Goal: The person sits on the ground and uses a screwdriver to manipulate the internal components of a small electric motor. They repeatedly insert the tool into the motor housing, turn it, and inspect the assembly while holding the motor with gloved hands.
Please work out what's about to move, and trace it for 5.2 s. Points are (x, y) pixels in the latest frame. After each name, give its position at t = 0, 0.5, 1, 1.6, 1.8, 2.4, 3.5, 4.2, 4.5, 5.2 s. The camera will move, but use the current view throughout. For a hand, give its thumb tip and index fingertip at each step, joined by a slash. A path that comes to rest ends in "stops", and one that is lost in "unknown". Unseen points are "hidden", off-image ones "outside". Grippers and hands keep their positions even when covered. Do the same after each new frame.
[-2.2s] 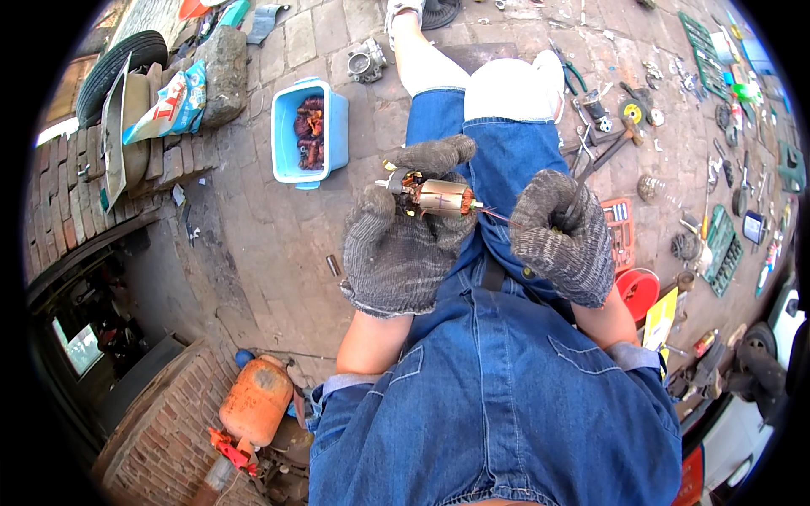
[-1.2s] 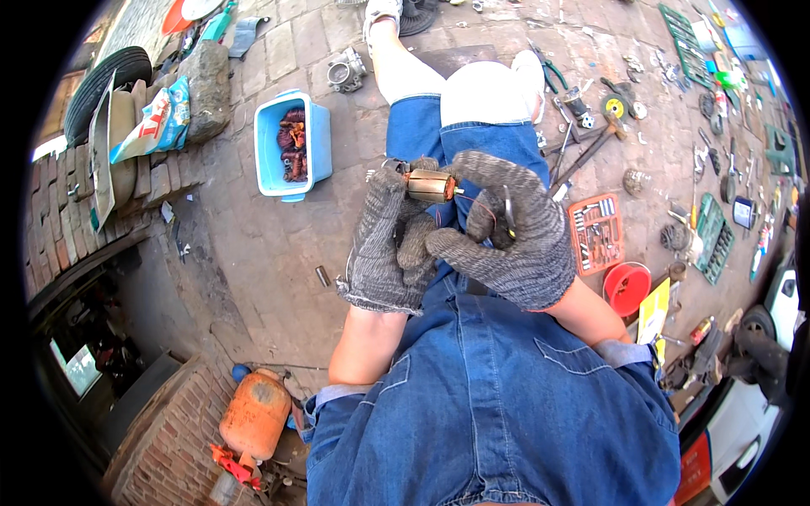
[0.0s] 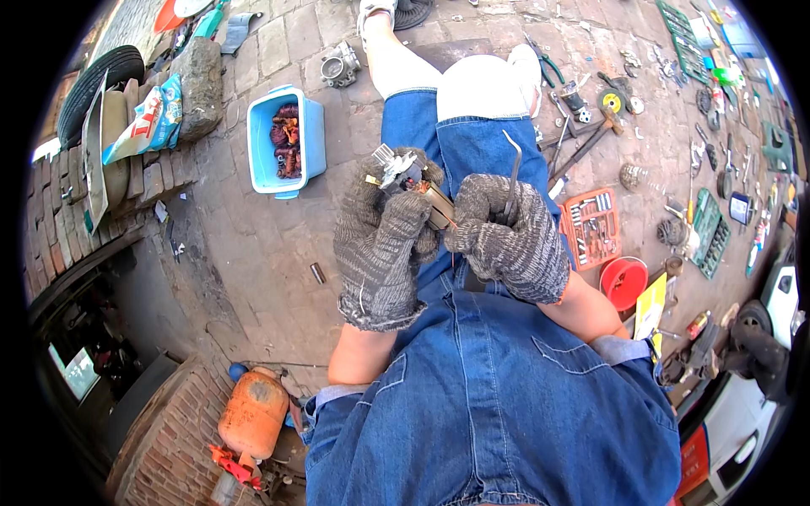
small electric motor armature: (421, 192) (442, 187) (451, 190) (433, 191) (429, 197) (427, 181) (412, 183) (406, 185) (417, 194) (434, 192)
bent screwdriver with black and yellow handle: (513, 192) (523, 185) (513, 193) (511, 191) (531, 194) hidden (551, 217) (507, 195) (507, 186) (523, 202)
left hand: (421, 192)/(405, 159) (437, 183)/(443, 173) (425, 185)/(449, 169) (428, 197)/(436, 171) (456, 214)/(426, 169) (410, 192)/(426, 166) (411, 196)/(401, 156) (427, 199)/(389, 157) (431, 207)/(408, 171) (448, 202)/(431, 178)
right hand: (464, 234)/(460, 237) (489, 226)/(476, 222) (499, 210)/(471, 210) (486, 215)/(468, 223) (474, 241)/(473, 237) (452, 275)/(450, 250) (477, 240)/(481, 222) (455, 220)/(456, 207) (456, 221)/(464, 218) (471, 238)/(475, 220)

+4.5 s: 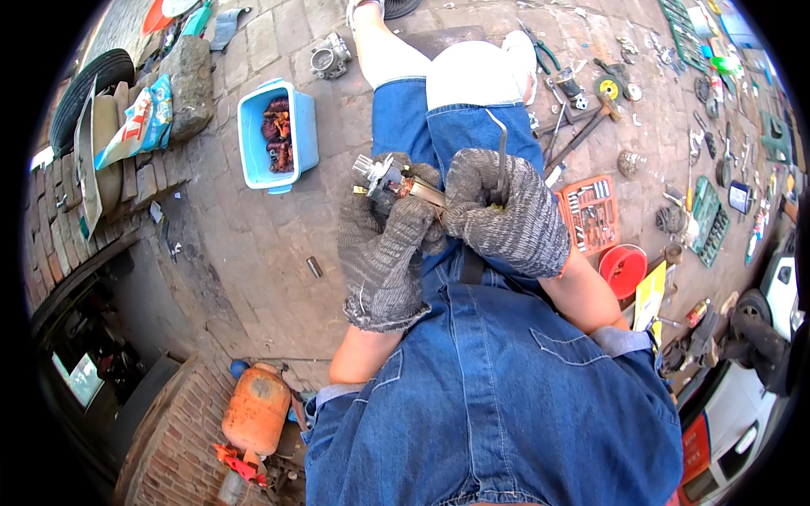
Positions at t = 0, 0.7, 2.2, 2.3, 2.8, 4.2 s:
small electric motor armature: (408, 187) (426, 185) (433, 194) (434, 193) (423, 193) (423, 223)
bent screwdriver with black and yellow handle: (501, 177) (519, 193) (576, 197) (544, 205) (496, 198) (537, 213)
left hand: (422, 201)/(398, 163) (439, 195)/(423, 170) (429, 210)/(429, 159) (444, 206)/(428, 161) (447, 207)/(415, 163) (430, 249)/(445, 169)
right hand: (449, 214)/(457, 211) (465, 231)/(469, 213) (514, 224)/(504, 200) (492, 231)/(483, 211) (463, 222)/(464, 232) (485, 280)/(480, 261)

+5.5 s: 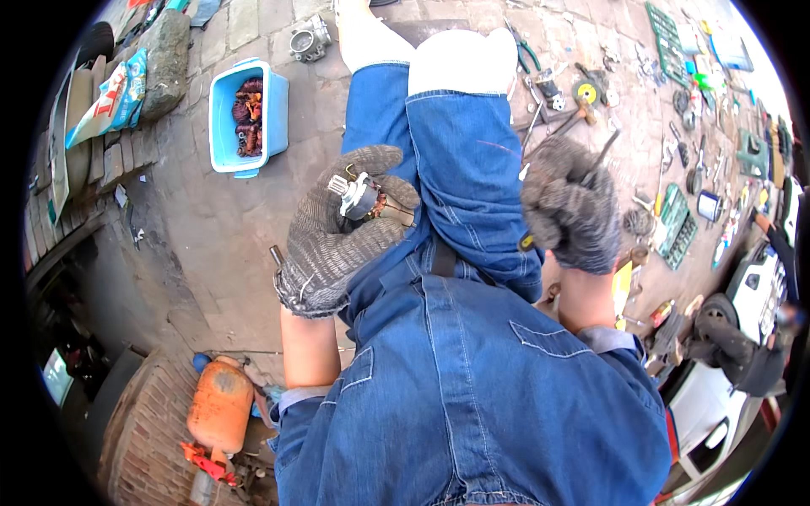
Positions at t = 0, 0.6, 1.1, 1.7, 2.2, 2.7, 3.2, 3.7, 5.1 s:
small electric motor armature: (376, 202) (405, 214) (327, 202) outside (362, 4) (364, 9) (415, 16) (444, 51) (435, 44)
bent screwdriver with black and yellow handle: (587, 175) (546, 196) (534, 203) (512, 16) (477, 58) (482, 57) (477, 58) (477, 69) (541, 59)
left hand: (408, 230)/(391, 159) (414, 237)/(441, 174) (344, 236)/(356, 171) outside (361, 0)/outside (356, 5)/(357, 0) (414, 6)/(413, 8) (439, 41)/(445, 42) (431, 33)/(438, 37)
right hand: (551, 188)/(544, 193) (483, 222)/(481, 213) (472, 223)/(464, 212) (497, 29)/(501, 33) (473, 69)/(471, 73) (461, 65)/(477, 70) (473, 75)/(463, 74) (470, 77)/(467, 77) (480, 37)/(480, 39)

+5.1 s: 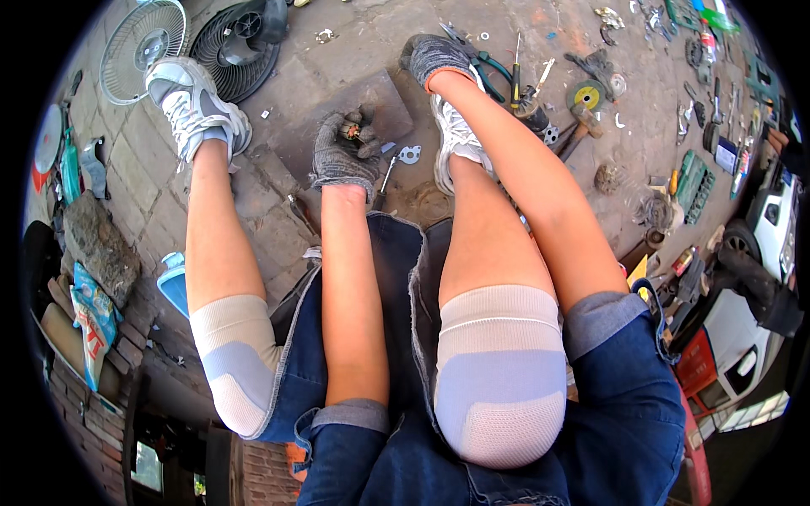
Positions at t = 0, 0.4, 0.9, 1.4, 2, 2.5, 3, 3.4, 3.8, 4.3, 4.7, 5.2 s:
small electric motor armature: (352, 130) (347, 132) (341, 133) (354, 138) (351, 137) (347, 136) (351, 136) (341, 134) (296, 122) (254, 494) (309, 503) outside
bent screwdriver with black and yellow handle: (516, 76) (516, 76) (516, 76) (516, 76) (516, 76) (516, 76) (516, 76) (516, 76) (558, 116) (633, 218) outside outside
left hand: (339, 114)/(351, 115) (331, 117)/(345, 117) (326, 119)/(337, 119) (343, 121)/(348, 125) (343, 121)/(343, 126) (335, 120)/(342, 122) (341, 120)/(343, 122) (331, 116)/(333, 116) (281, 111)/(301, 102) outside/(235, 479) outside/(299, 496) outside/(302, 501)
right hand: (415, 54)/(416, 53) (409, 55)/(411, 52) (405, 59)/(417, 48) (373, 96)/(378, 85) (415, 54)/(430, 48) (415, 50)/(420, 49) (383, 92)/(394, 104) (517, 65)/(527, 70) (530, 63)/(534, 66) (624, 241)/(612, 224) (523, 503)/(517, 493) outside

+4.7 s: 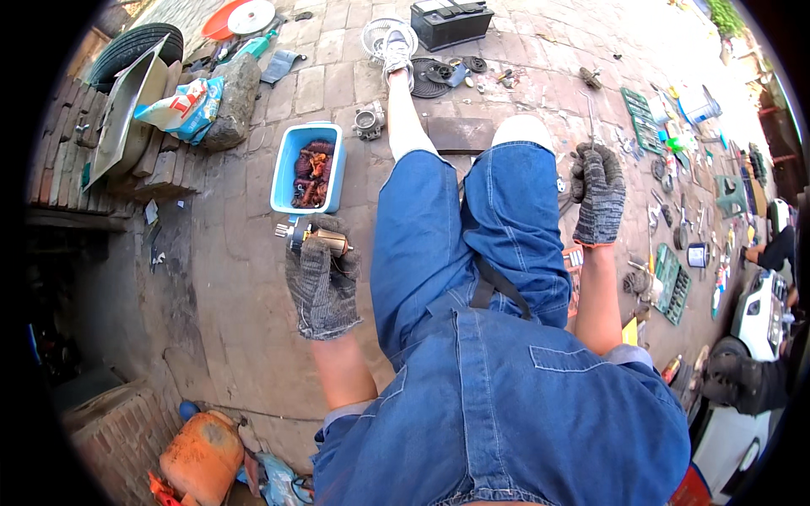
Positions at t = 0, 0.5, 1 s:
small electric motor armature: (316, 237) (292, 264) (297, 284)
bent screwdriver with black and yellow handle: (592, 142) (544, 167) (424, 221)
left hand: (313, 239)/(317, 220) (286, 265)/(301, 240) (302, 299)/(296, 244)
right hand: (590, 156)/(582, 152) (544, 186)/(534, 176) (429, 237)/(418, 225)

